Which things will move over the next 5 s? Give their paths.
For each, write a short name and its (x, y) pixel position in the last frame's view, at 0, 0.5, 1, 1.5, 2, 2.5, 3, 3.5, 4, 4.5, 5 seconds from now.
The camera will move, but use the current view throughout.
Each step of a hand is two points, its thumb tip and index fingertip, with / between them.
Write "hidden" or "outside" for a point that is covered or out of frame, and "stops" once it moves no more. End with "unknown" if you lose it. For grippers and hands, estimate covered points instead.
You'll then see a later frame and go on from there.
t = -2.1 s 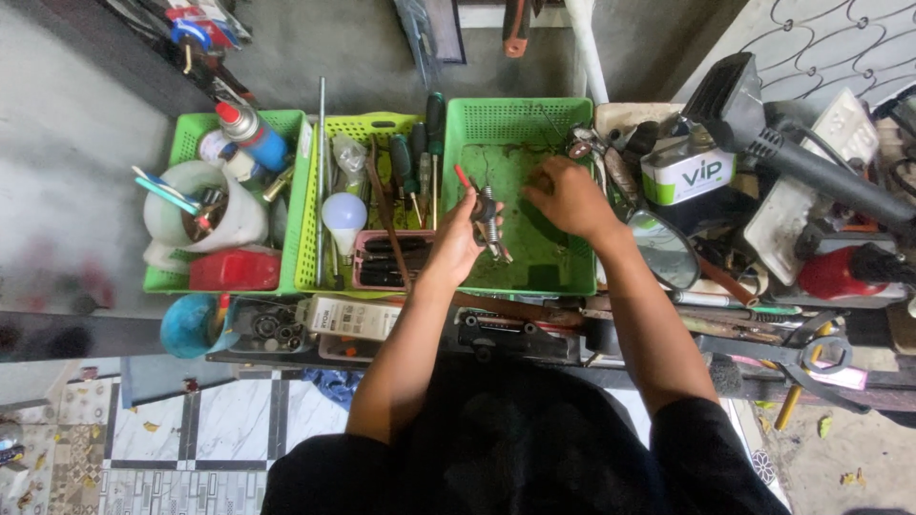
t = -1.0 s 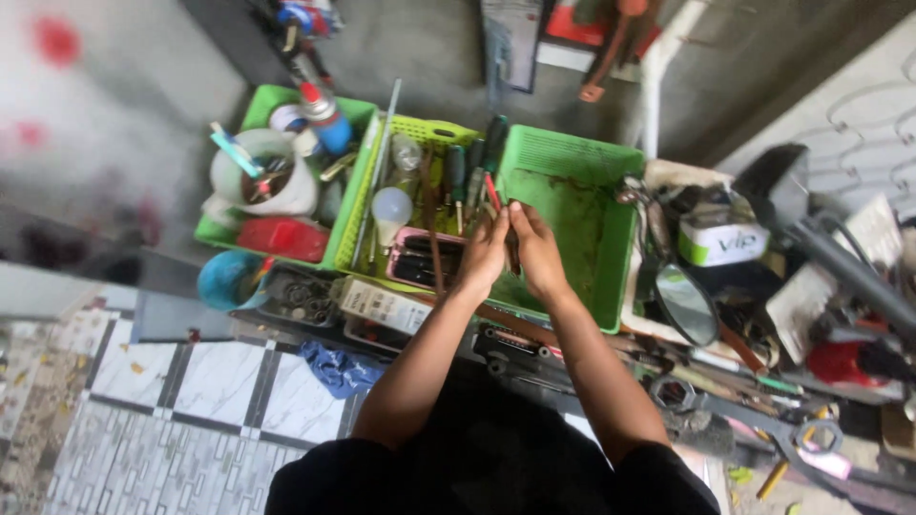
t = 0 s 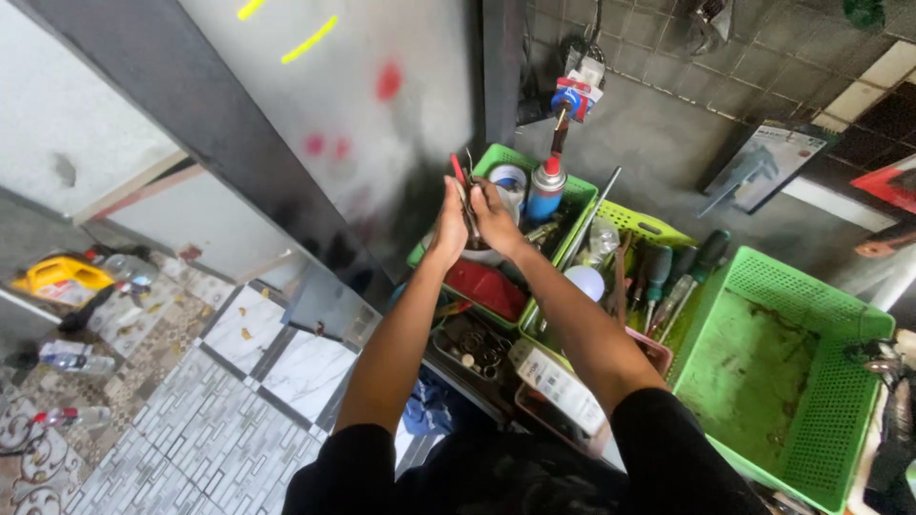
left hand: (446, 179)/(481, 178) (463, 182)/(472, 182) (468, 195)/(459, 194) (510, 215)/(500, 180) (617, 249)/(622, 211) (724, 329)/(733, 295) (715, 394)/(719, 377) (711, 398)/(713, 383) (708, 398)/(708, 384) (737, 382)/(745, 360) (745, 367)/(748, 361)
right hand: (473, 189)/(471, 177) (474, 189)/(479, 181) (487, 204)/(493, 188) (513, 219)/(525, 185) (624, 256)/(654, 226) (754, 341)/(790, 317) (740, 403)/(745, 403) (736, 409)/(737, 410) (729, 408)/(731, 407) (755, 376)/(747, 378) (769, 368)/(756, 375)

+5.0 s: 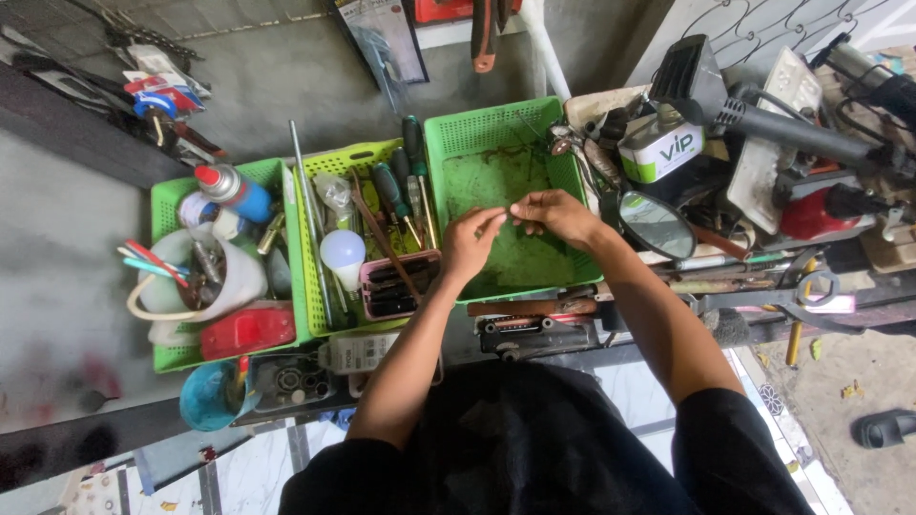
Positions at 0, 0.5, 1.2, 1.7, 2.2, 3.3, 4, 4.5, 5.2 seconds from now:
small metal washer: (508, 213) (490, 218) (490, 208) (494, 207) (490, 208) (484, 205) (481, 205) (471, 207) (472, 214)
left hand: (503, 220)/(503, 212) (485, 212)/(488, 208) (489, 209)/(488, 206) (494, 211)/(494, 206) (486, 212)/(489, 208) (479, 210)/(481, 207) (477, 207)/(480, 205) (470, 212)/(469, 206) (473, 214)/(472, 207)
right hand: (513, 209)/(514, 218) (540, 233)/(542, 230) (512, 220)/(516, 215) (507, 202)/(505, 199) (537, 220)/(540, 220) (502, 206)/(499, 201) (499, 191)/(504, 197) (513, 189)/(530, 187) (518, 185)/(527, 183)

